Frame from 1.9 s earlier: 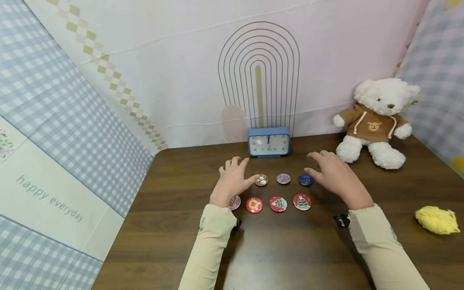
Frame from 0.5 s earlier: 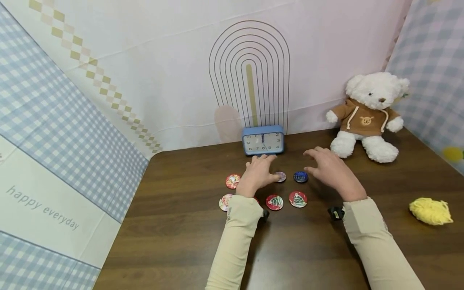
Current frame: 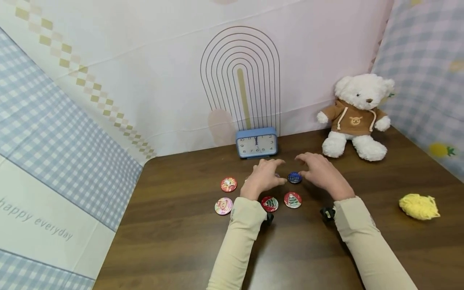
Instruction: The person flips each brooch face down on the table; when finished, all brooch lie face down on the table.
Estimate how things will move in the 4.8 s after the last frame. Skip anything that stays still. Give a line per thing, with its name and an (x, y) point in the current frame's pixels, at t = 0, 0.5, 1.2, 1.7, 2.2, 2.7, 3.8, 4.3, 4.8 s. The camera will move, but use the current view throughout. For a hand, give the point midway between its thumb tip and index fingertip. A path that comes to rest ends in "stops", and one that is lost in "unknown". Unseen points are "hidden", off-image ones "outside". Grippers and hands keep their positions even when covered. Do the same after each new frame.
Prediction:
dark blue brooch: (295, 178) (295, 178) (295, 178) (295, 177) (295, 175) (297, 172) (294, 168) (291, 170) (290, 174)
right hand: (299, 167) (300, 172) (297, 177) (297, 177) (299, 175) (299, 170) (297, 166) (294, 172) (293, 176)

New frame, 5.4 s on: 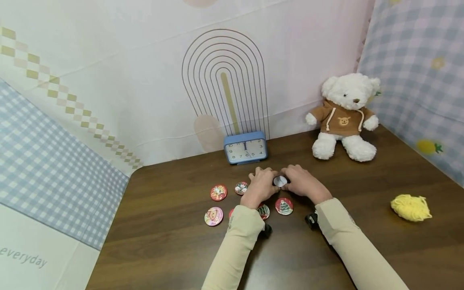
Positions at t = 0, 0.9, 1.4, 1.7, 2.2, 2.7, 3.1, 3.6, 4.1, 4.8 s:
left hand: (282, 181) (281, 182) (272, 183) (266, 183) (265, 187) (263, 188) (262, 185) (260, 178) (257, 173) (261, 179)
right hand: (283, 182) (283, 181) (279, 178) (272, 180) (268, 184) (268, 186) (265, 184) (265, 176) (264, 177) (263, 180)

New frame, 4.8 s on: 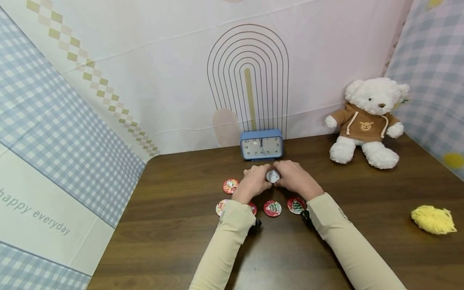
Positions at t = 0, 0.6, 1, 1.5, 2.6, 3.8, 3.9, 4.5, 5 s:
left hand: (275, 177) (275, 183) (276, 185) (275, 185) (255, 183) (250, 184) (251, 182) (249, 178) (248, 173)
right hand: (277, 177) (279, 182) (279, 184) (279, 185) (260, 185) (258, 184) (258, 182) (257, 175) (257, 175)

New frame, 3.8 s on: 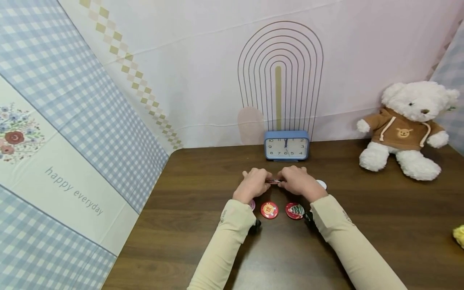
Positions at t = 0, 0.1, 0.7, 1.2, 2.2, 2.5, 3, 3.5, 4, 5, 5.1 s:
left hand: (272, 184) (273, 182) (272, 178) (271, 173) (280, 183) (281, 184) (281, 186) (280, 188) (274, 186) (256, 185) (254, 185)
right hand: (280, 185) (281, 183) (280, 176) (280, 176) (283, 183) (283, 184) (283, 184) (283, 186) (276, 183) (259, 183) (258, 184)

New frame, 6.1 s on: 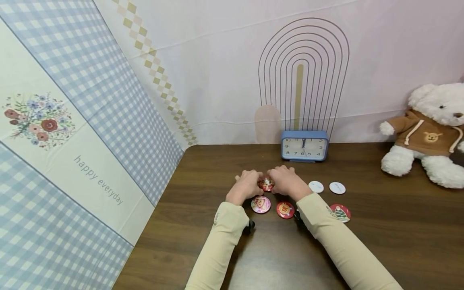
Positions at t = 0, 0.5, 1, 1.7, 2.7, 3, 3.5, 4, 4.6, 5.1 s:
red and orange patterned brooch: (266, 184) (267, 184) (266, 178) (271, 177) (272, 177) (272, 177) (272, 181) (274, 184) stops
left hand: (264, 187) (267, 186) (267, 180) (268, 174) (267, 172) (267, 174) (272, 183) (274, 186) (275, 187) (272, 189)
right hand: (272, 184) (273, 186) (275, 181) (277, 173) (276, 179) (277, 180) (278, 183) (278, 187) (279, 187) (281, 184)

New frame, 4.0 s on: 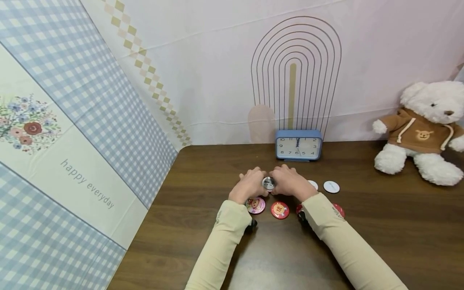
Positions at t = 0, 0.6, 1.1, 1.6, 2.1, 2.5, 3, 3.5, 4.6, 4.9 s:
left hand: (269, 186) (270, 187) (266, 189) (264, 190) (261, 196) (254, 204) (255, 208) (252, 208) (255, 193) (259, 198)
right hand: (273, 187) (274, 186) (276, 184) (272, 188) (266, 198) (262, 205) (262, 209) (262, 209) (266, 192) (265, 190)

